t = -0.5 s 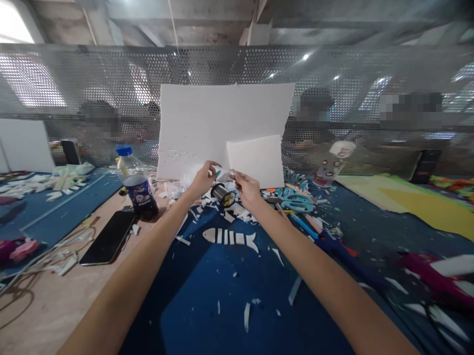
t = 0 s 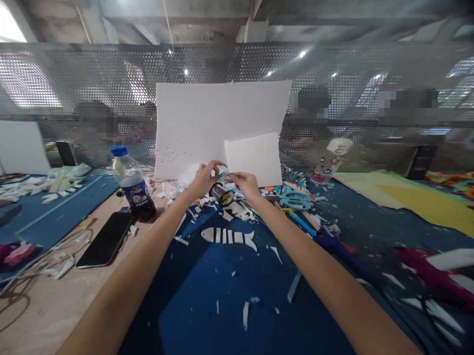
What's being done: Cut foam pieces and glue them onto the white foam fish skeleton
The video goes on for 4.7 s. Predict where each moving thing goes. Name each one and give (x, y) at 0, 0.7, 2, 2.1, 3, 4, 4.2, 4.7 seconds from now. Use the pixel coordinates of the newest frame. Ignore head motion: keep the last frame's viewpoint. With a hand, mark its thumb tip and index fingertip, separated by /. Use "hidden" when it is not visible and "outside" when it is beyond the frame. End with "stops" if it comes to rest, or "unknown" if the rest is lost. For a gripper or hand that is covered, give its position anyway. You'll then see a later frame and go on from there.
small teal foam piece: (221, 175) (221, 176) (222, 185) (235, 189) (218, 161) (198, 151) stops
left hand: (223, 174)/(222, 166) (222, 174)/(221, 167) (227, 191)/(222, 182) (230, 187)/(223, 182) (219, 169)/(217, 166) (198, 155)/(199, 157) stops

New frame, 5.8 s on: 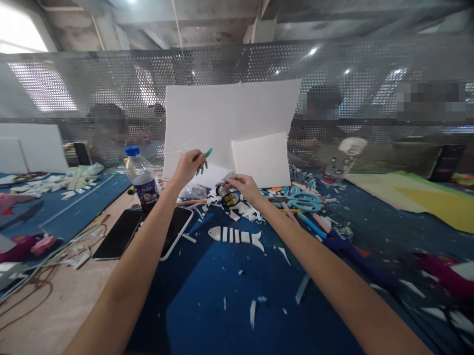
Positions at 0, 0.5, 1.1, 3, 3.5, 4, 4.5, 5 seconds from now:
small teal foam piece: (209, 152) (207, 150) (203, 147) (218, 175) (226, 161) (231, 170) (234, 176) (232, 169)
left hand: (206, 156)/(207, 158) (203, 154)/(204, 156) (201, 149)/(203, 154) (218, 175)/(219, 174) (225, 164)/(219, 175) (227, 169)/(228, 167) (231, 174)/(233, 173) (231, 172)/(233, 170)
right hand: (226, 179)/(222, 178) (227, 179)/(223, 180) (227, 183)/(223, 181) (248, 163)/(234, 162) (221, 189)/(217, 184) (228, 175)/(224, 174) (231, 173)/(227, 172) (232, 171)/(228, 171)

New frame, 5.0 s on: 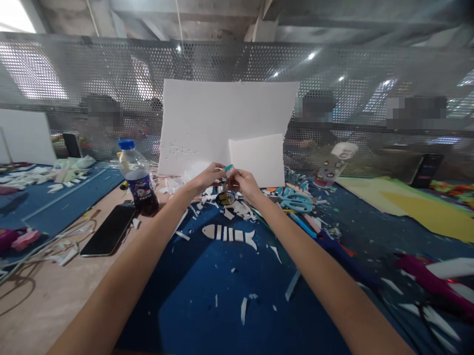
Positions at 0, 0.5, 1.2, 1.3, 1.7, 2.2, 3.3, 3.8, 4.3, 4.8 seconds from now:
small teal foam piece: (229, 168) (225, 170) (227, 172) (227, 173) (223, 171) (222, 172) (225, 160) (215, 149) (210, 146) (201, 142)
left hand: (228, 170)/(229, 168) (227, 168)/(228, 166) (227, 170)/(228, 164) (225, 174)/(229, 164) (224, 168)/(225, 163) (225, 171)/(226, 165) (224, 166)/(224, 165) (216, 153)/(217, 156) (210, 148)/(213, 152) (202, 144)/(203, 154)

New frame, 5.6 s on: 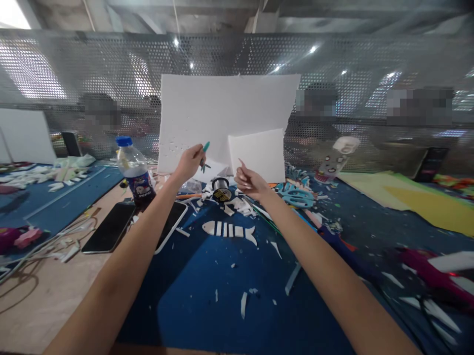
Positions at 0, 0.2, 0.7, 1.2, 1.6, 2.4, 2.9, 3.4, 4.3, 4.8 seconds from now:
small teal foam piece: (206, 147) (222, 160) (225, 161) (226, 163) (222, 158) (230, 175) (223, 172) (224, 169) (216, 164) (218, 167)
left hand: (208, 148)/(210, 155) (221, 164)/(219, 170) (222, 163)/(219, 171) (223, 165)/(219, 170) (222, 160)/(220, 161) (224, 169)/(221, 170) (219, 170)/(219, 170) (221, 167)/(222, 168) (214, 161)/(215, 162) (222, 168)/(222, 167)
right hand: (238, 165)/(230, 168) (245, 160)/(231, 159) (225, 181)/(215, 176) (222, 175)/(211, 182) (220, 172)/(217, 179) (225, 168)/(221, 168) (232, 164)/(230, 165) (236, 166)/(235, 167) (241, 159)/(234, 161) (236, 165)/(233, 166)

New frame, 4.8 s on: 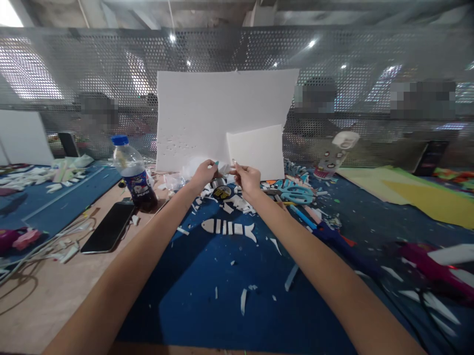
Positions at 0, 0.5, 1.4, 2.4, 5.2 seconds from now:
small teal foam piece: (216, 165) (229, 165) (228, 169) (219, 166) (214, 152)

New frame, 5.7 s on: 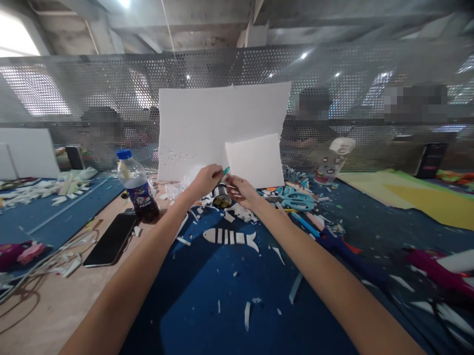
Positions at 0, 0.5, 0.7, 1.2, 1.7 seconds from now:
small teal foam piece: (226, 171) (216, 159) (211, 155) (198, 146) (203, 153)
right hand: (227, 175)/(222, 175) (236, 165)/(222, 179) (227, 171)/(220, 178) (230, 176)/(225, 176) (233, 175)/(229, 174)

